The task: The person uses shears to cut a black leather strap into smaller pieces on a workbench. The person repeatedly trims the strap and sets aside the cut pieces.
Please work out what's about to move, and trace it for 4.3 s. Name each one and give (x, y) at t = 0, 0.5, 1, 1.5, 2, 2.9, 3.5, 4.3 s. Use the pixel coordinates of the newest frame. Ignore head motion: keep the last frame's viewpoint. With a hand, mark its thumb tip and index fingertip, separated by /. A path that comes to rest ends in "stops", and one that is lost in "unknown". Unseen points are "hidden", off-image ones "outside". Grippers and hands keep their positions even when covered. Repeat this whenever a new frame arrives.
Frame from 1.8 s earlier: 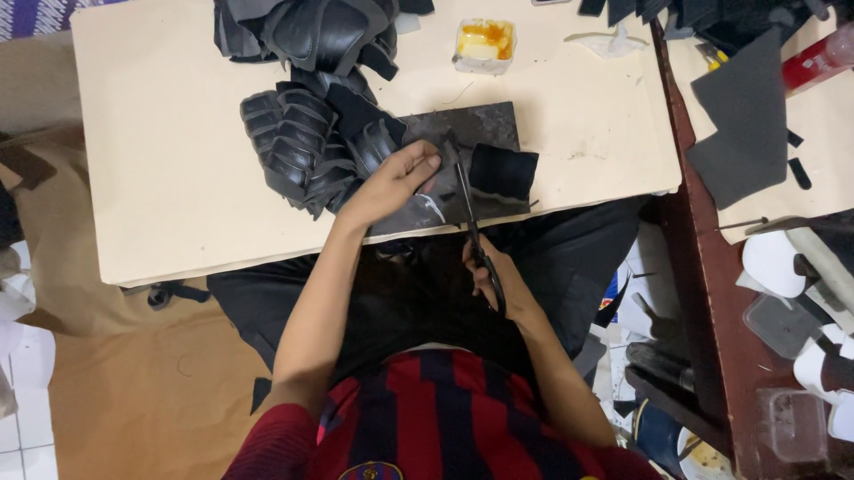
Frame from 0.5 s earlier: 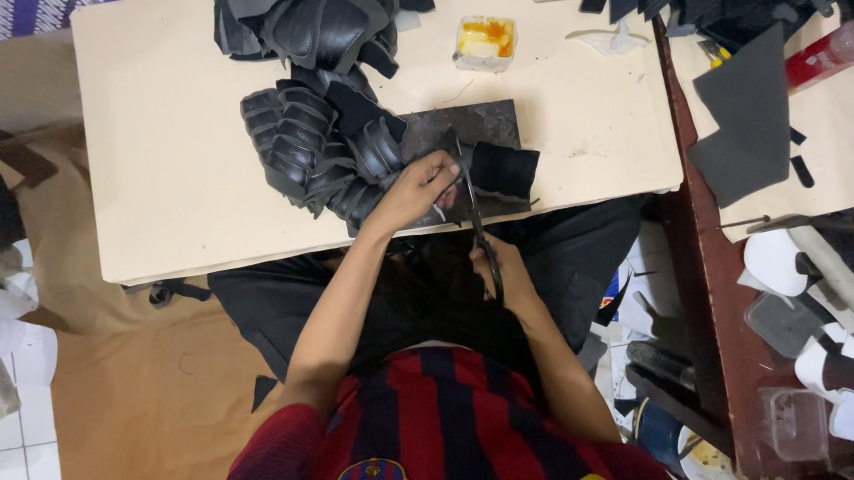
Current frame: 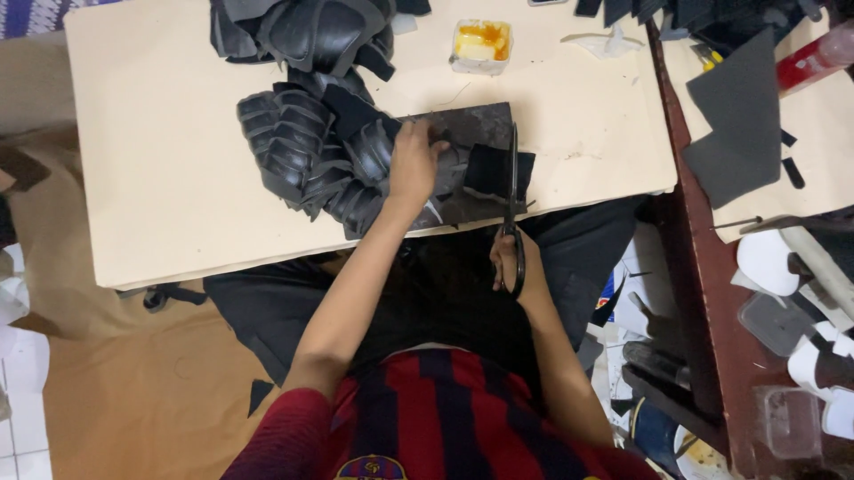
large black shears: (512, 220) (554, 224) (559, 223) (535, 216) (550, 202) (480, 265) (472, 253) (477, 248)
ribbed black leather strap: (498, 172) (498, 172) (498, 172) (504, 167) (466, 189) (455, 136) (452, 147) (462, 163)
small black leather piece: (439, 139) (470, 87) (551, 97) (536, 110) stops
left hand: (441, 145)/(431, 130) (470, 92)/(456, 99) (544, 116)/(530, 91) (487, 188)/(489, 176) (460, 166)/(461, 172) (453, 166)/(446, 137) (456, 183)/(448, 143) (452, 193)/(446, 149)
right hand: (506, 229)/(493, 253) (549, 234)/(526, 255) (556, 231)/(529, 258) (527, 220)/(510, 240) (527, 207)/(512, 210) (477, 289)/(456, 279) (472, 279)/(446, 263) (488, 277)/(456, 274)

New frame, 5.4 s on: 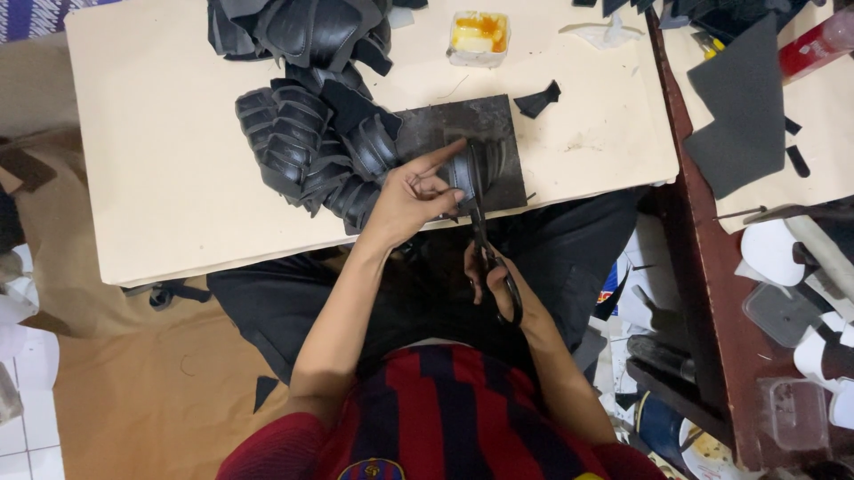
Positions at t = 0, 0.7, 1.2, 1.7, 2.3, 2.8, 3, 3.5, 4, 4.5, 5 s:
large black shears: (484, 243) (485, 239) (488, 225) (485, 222) (488, 215) (489, 208) (487, 202) (501, 158) (507, 167) (514, 195) (477, 243)
ribbed black leather strap: (468, 165) (474, 168) (481, 167) (463, 154) (469, 162) (469, 156) (468, 152) (439, 140) stops
left hand: (462, 196)/(458, 145) (469, 203)/(463, 152) (480, 206)/(473, 155) (467, 152)/(461, 153) (472, 164)/(468, 171) (471, 157)/(469, 166) (469, 147)/(466, 154) (456, 198)/(446, 181) (459, 187)/(450, 177) (454, 177)/(446, 148) (459, 184)/(449, 151)
right hand: (498, 269)/(462, 269) (503, 264)/(459, 269) (495, 251)/(463, 257) (489, 247)/(465, 255) (514, 238)/(460, 236) (498, 226)/(473, 239) (486, 212)/(476, 235) (455, 193)/(470, 181) (458, 201)/(478, 186) (504, 223)/(490, 197) (491, 280)/(447, 251)

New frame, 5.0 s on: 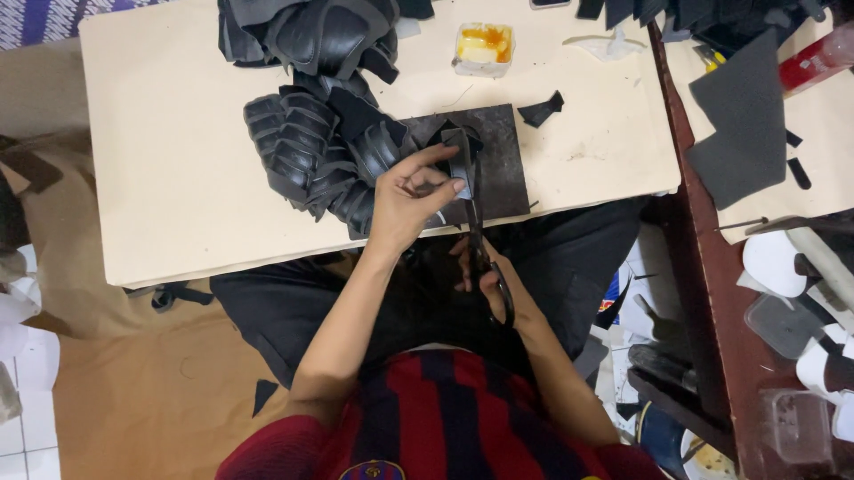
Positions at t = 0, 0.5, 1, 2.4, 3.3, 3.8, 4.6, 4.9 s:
large black shears: (480, 243) (480, 248) (482, 248) (489, 215) (549, 86) (544, 107) (583, 54) (566, 91)
short black leather strip: (459, 163) (455, 163) (458, 163) (473, 165) (539, 110) (544, 111) stops
left hand: (464, 184)/(455, 151) (460, 184)/(451, 151) (465, 183)/(454, 149) (480, 180)/(464, 139) (471, 199)/(473, 183) (488, 220)/(494, 209) (492, 397)/(520, 385) (517, 346)/(529, 330)
right hand: (494, 279)/(450, 251) (502, 279)/(454, 268) (495, 273)/(455, 270) (487, 226)/(478, 258) (554, 117)/(563, 95) (552, 126)/(558, 108) (574, 85)/(592, 67) (559, 122)/(578, 104)

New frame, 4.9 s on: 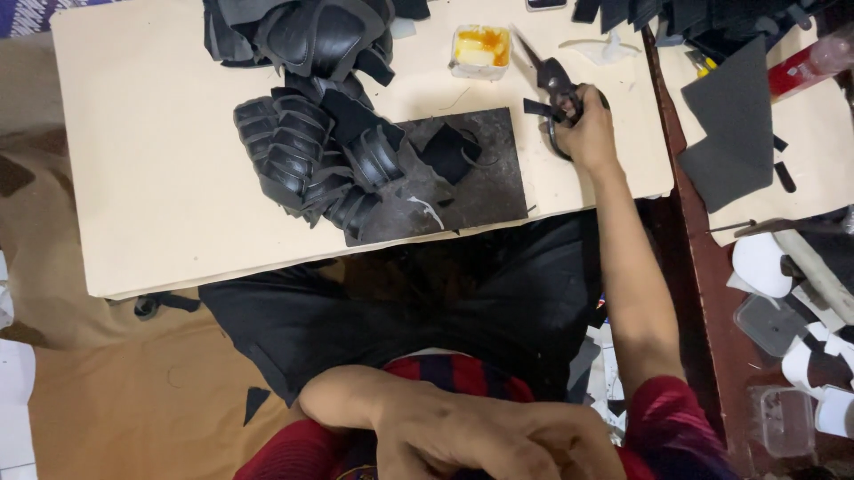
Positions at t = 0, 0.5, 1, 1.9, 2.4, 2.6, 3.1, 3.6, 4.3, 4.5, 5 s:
large black shears: (558, 91) (580, 124) (600, 136) (614, 133) (600, 82) (583, 126) (573, 180) (562, 192) (482, 261) (485, 254) (487, 252)
ribbed black leather strap: (450, 153) (450, 153) (450, 153) (450, 153) (455, 140) (460, 143) (493, 184) (486, 160) (500, 159) (496, 163) (493, 165)
short black leather strip: (539, 108) (515, 158) (513, 157) (537, 119) (563, 74) stops
left hand: (521, 353)/(533, 336) (518, 183)/(471, 141) (493, 161)/(495, 161) (434, 149)/(431, 137) (450, 165)/(421, 147) (451, 154)/(448, 136) (412, 168)/(427, 150) (455, 188)/(441, 148) (459, 180)/(444, 142) (472, 189)/(458, 148) (468, 191)/(459, 150)
right hand: (551, 121)/(570, 104) (523, 170)/(560, 150) (536, 158)/(573, 152) (556, 126)/(583, 132) (577, 87)/(594, 89) (552, 126)/(571, 131) (496, 196)/(537, 195) (548, 223)/(523, 194) (483, 300)/(450, 252) (488, 302)/(455, 259) (506, 299)/(462, 277)

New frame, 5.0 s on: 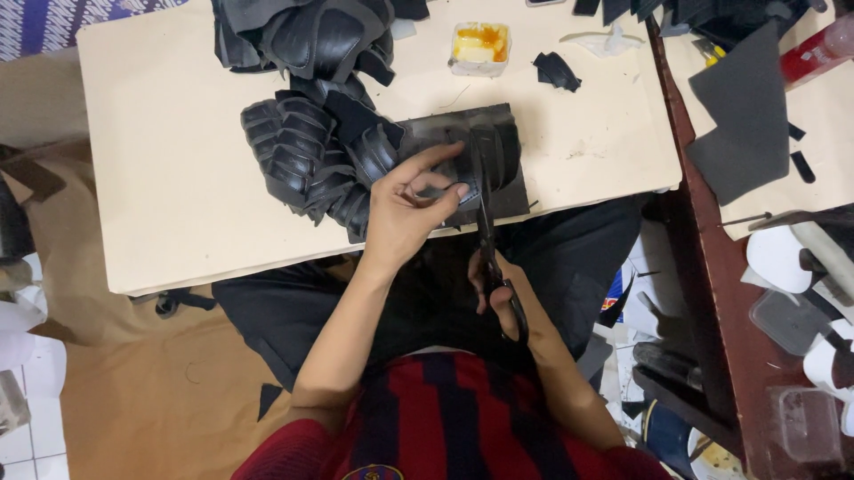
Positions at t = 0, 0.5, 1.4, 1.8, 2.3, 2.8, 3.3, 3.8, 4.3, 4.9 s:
large black shears: (490, 251) (491, 247) (487, 229) (481, 224) (485, 230) (485, 220) (482, 210) (520, 169) (554, 192) (476, 273)
ribbed black leather strap: (478, 160) (481, 162) (472, 164) (465, 165) (457, 148) (464, 151) (460, 152) (440, 179) stops
short black leather strip: hidden hidden hidden hidden hidden hidden hidden (448, 188) (477, 180) (435, 140)
left hand: (468, 189)/(458, 149) (469, 191)/(463, 152) (476, 193)/(465, 157) (470, 187)/(457, 150) (460, 165)/(456, 165) (465, 166)/(464, 169) (464, 158)/(461, 160) (451, 216)/(452, 192) (477, 188)/(471, 172) (442, 177)/(425, 133)
right hand: (507, 297)/(466, 275) (501, 284)/(470, 270) (477, 250)/(462, 265) (491, 236)/(467, 262) (489, 245)/(465, 225) (491, 231)/(460, 228) (471, 225)/(479, 248) (467, 203)/(480, 187) (479, 183)/(510, 187) (475, 305)/(449, 270)

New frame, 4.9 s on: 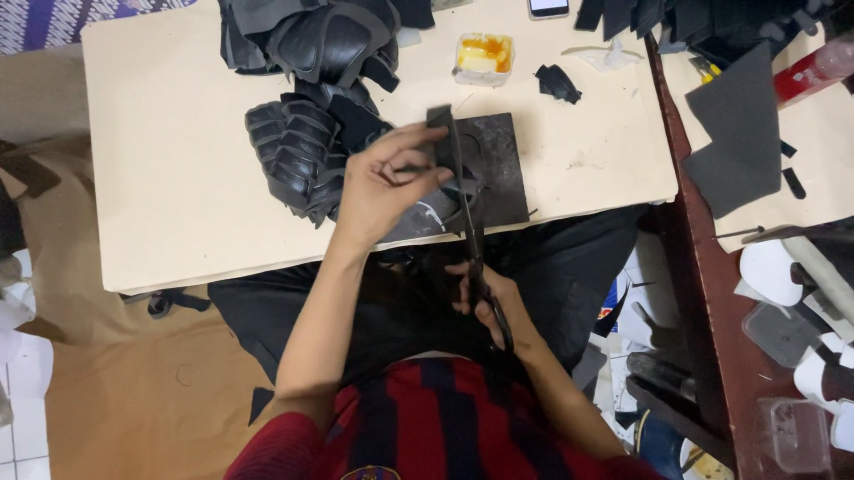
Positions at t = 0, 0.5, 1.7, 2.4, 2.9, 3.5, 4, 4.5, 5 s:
large black shears: (478, 273) (479, 264) (484, 258) (490, 248) (498, 254) (488, 273) (494, 270) (549, 215) (627, 171)
short black leather strip: (443, 140) (456, 173) (466, 187) (477, 189) (454, 188) (438, 210) (437, 207) (485, 240) (579, 161)
left hand: (449, 176)/(434, 133) (458, 197)/(449, 160) (466, 195)/(455, 161) (483, 201)/(473, 168) (455, 190)/(466, 185) (458, 222)/(466, 232) (459, 219)/(460, 231) (488, 266)/(484, 227) (453, 201)/(428, 168)
right hand: (476, 304)/(451, 270) (495, 302)/(456, 284) (499, 296)/(462, 286) (483, 285)/(470, 287) (506, 293)/(476, 275) (505, 312)/(469, 247) (482, 302)/(484, 293) (499, 243)/(519, 229) (580, 174)/(604, 176)

